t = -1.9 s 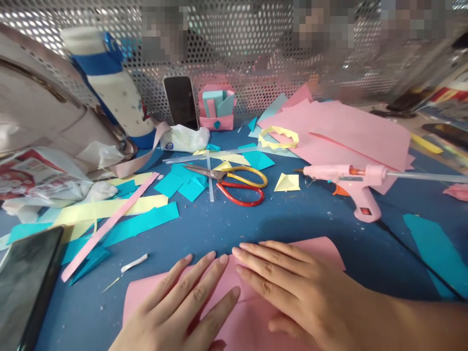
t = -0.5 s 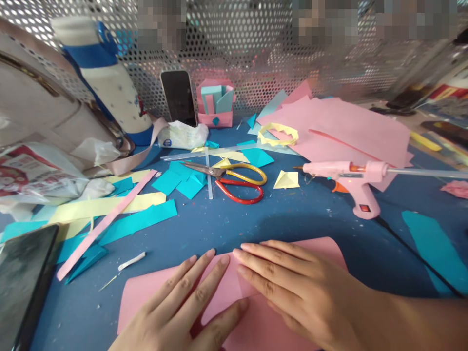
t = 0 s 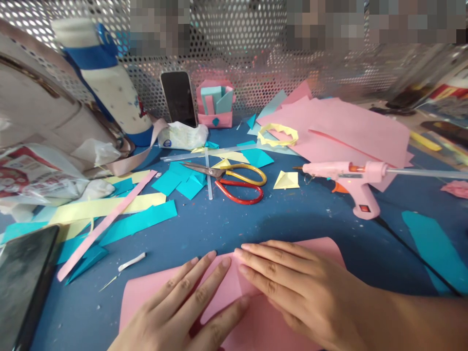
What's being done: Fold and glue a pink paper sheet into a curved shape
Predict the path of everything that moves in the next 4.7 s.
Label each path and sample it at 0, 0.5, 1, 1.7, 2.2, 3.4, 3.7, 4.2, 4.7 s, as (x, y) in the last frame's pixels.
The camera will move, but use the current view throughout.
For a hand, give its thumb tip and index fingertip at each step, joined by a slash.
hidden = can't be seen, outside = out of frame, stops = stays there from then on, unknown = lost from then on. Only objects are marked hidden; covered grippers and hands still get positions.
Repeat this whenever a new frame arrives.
folded pink paper sheet: (235, 304) (236, 304) (237, 310) (242, 339) (245, 343) (246, 317) (253, 317) (251, 329) outside
left hand: (215, 325)/(246, 299) (216, 326)/(242, 294) (220, 335)/(248, 308) outside/(246, 317) outside/(247, 325) outside/(249, 319) outside/(254, 324) (212, 319)/(227, 290) (193, 326)/(177, 309)
right hand: (274, 299)/(240, 272) (274, 297)/(241, 272) (263, 325)/(236, 260) (204, 300)/(178, 270) (134, 313)/(118, 284) (332, 288)/(293, 247) (358, 287)/(320, 247) (309, 274)/(303, 255) (327, 340)/(387, 336)

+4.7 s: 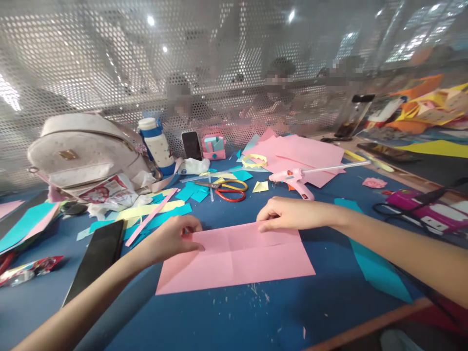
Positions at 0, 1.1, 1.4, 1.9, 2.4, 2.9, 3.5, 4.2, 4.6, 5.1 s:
folded pink paper sheet: (234, 257) (244, 258) (238, 244) (239, 241) (238, 255) (236, 261) (230, 254) (230, 254) (230, 255) (232, 260)
left hand: (205, 245)/(197, 241) (198, 207)/(186, 226) (198, 210)/(199, 216) (198, 209)/(198, 219) (212, 213)/(192, 221) (207, 213)/(207, 205) (209, 222)/(215, 218) (208, 224)/(215, 217) (208, 223)/(216, 217) (214, 265)/(245, 262)
right hand: (258, 230)/(280, 226) (235, 241)/(251, 235) (229, 230)/(245, 224) (228, 230)/(243, 228) (214, 207)/(207, 197) (221, 207)/(212, 200) (215, 203)/(218, 204) stops

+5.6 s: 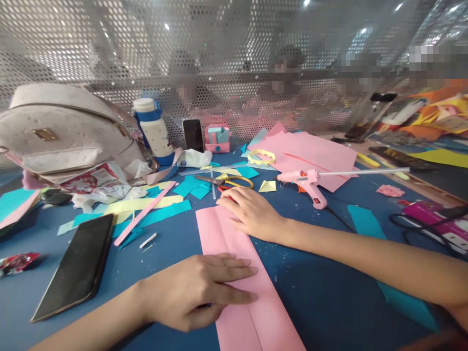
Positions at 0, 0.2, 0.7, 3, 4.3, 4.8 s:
folded pink paper sheet: (238, 273) (238, 272) (238, 273) (246, 315) (235, 271) (236, 276)
left hand: (220, 306)/(260, 301) (220, 304)/(260, 300) (219, 304)/(259, 300) (225, 317)/(266, 316) (265, 349)/(281, 325) unknown
right hand: (227, 218)/(220, 205) (245, 249)/(230, 237) (244, 228)/(229, 214) outside (206, 238)/(192, 213) unknown

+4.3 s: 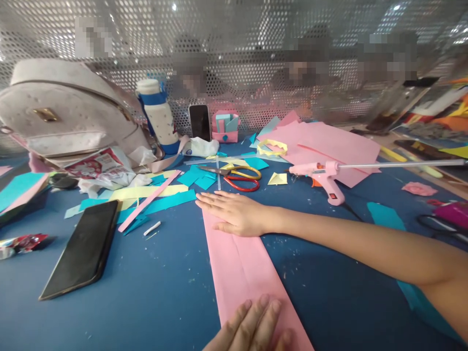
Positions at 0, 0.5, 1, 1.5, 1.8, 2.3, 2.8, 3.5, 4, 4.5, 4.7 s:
folded pink paper sheet: (241, 265) (243, 271) (245, 276) (264, 304) (245, 313) (227, 225) (213, 244) (221, 257) (221, 270) (221, 276) (217, 279)

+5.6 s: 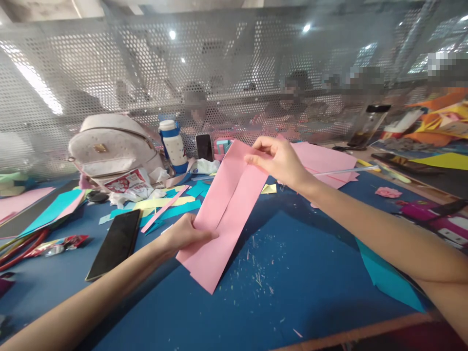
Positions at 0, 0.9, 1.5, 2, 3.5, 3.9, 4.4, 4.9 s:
folded pink paper sheet: (225, 213) (228, 156) (249, 264) (240, 259) (240, 247) stops
left hand: (218, 234)/(214, 229) (173, 179)/(171, 185) (201, 207)/(202, 204) (214, 239)/(232, 222) (245, 287)/(267, 281) (246, 287)/(270, 281) (250, 287)/(271, 281) (259, 290)/(276, 281)
right hand: (243, 157)/(253, 159) (281, 130)/(288, 135) (237, 238)/(212, 220) (242, 283)/(214, 246) (293, 298)/(301, 286) (294, 303)/(313, 286) (293, 303)/(309, 287) (301, 317)/(311, 291)

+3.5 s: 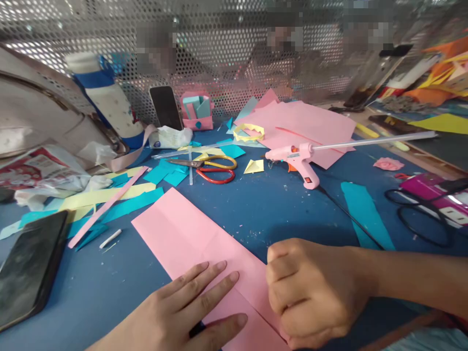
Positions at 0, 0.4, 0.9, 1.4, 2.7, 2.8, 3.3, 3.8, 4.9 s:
left hand: (216, 326)/(248, 313) (218, 322)/(251, 314) (224, 324)/(253, 310) (236, 331)/(260, 308) (240, 327)/(266, 310) (238, 327)/(268, 312) (241, 340)/(256, 299) (243, 340)/(251, 284) (256, 334)/(280, 325)
right hand: (285, 348)/(295, 322) (284, 346)/(312, 323) (283, 346)/(308, 324) outside/(308, 326) outside/(307, 332) outside/(308, 332) outside/(308, 336) outside/(311, 336) (277, 282)/(249, 259)

